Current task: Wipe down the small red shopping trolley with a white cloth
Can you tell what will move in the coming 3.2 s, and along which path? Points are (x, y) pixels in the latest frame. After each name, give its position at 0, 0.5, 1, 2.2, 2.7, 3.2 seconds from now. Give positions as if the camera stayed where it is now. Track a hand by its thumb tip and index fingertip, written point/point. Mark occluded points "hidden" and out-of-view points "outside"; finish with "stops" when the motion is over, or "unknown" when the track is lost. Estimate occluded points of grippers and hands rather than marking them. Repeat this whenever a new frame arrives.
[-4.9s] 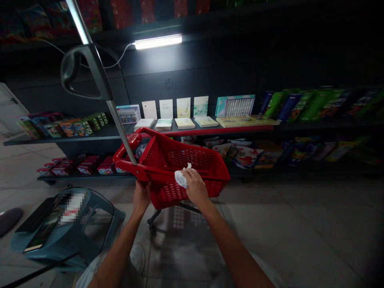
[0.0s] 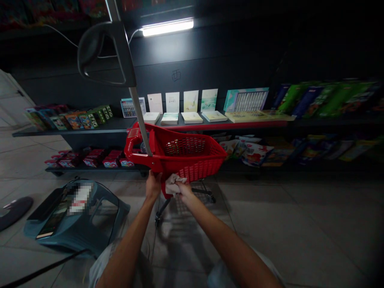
small red shopping trolley: (177, 158) (176, 156) (177, 158) (177, 163) (172, 165) hidden
white cloth: (174, 184) hidden hidden (184, 164) (195, 171) (193, 180)
left hand: (160, 173)/(157, 171) (159, 173)/(156, 170) (160, 172)/(157, 170) (156, 178)/(150, 174) (146, 180)/(142, 176) unknown

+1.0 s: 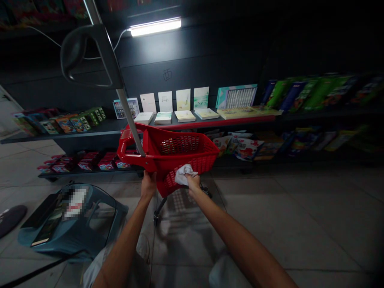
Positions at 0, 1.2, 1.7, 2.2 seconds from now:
small red shopping trolley: (171, 157) (172, 162) (166, 165) hidden
white cloth: hidden (179, 162) (189, 169) (188, 177)
left hand: (155, 172)/(152, 170) (151, 178)/(146, 174) (141, 181)/(137, 176) unknown

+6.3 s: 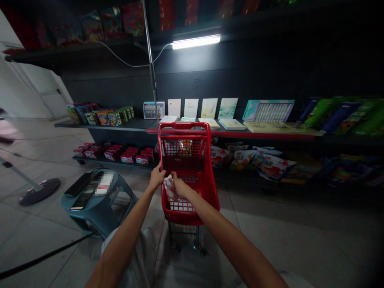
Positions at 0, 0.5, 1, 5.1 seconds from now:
small red shopping trolley: (187, 171) (186, 172) (187, 172) (178, 172)
white cloth: (170, 186) (170, 188) (171, 189) (188, 197)
right hand: (169, 187)/(169, 179) (171, 188)/(169, 184) (169, 190)/(170, 186) (190, 200)/(189, 196)

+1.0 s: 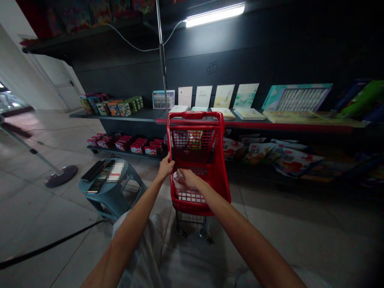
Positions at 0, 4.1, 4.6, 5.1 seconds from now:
small red shopping trolley: (197, 163) (187, 162) (186, 162) hidden
white cloth: (179, 179) (197, 187) (197, 188) (197, 192)
right hand: (178, 180)/(179, 176) (199, 190)/(198, 186) (200, 192)/(199, 188) (199, 194)/(198, 190)

